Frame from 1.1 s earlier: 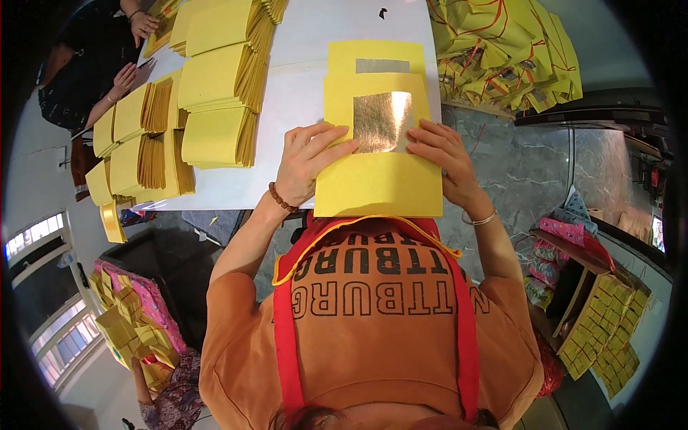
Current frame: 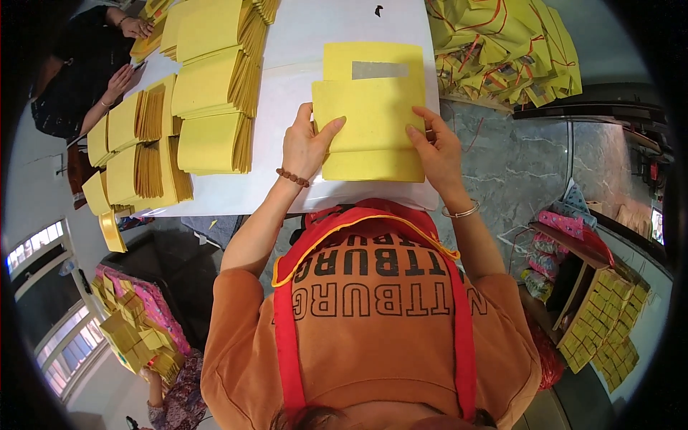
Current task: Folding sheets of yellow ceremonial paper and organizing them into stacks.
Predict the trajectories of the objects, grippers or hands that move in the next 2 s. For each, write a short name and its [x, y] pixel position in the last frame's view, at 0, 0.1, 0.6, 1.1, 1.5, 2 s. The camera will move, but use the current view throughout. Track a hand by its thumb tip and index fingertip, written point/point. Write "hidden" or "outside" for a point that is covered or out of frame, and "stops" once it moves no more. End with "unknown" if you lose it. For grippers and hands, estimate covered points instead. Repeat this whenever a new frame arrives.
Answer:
left hand: [340, 119]/[325, 112] [341, 119]/[322, 104] [339, 120]/[309, 97] [387, 133]/[390, 101] [373, 144]/[381, 109] [358, 125]/[347, 83]
right hand: [409, 131]/[412, 111] [411, 128]/[415, 110] [411, 129]/[415, 111] [406, 127]/[412, 109] [366, 142]/[375, 102] [354, 143]/[364, 102]

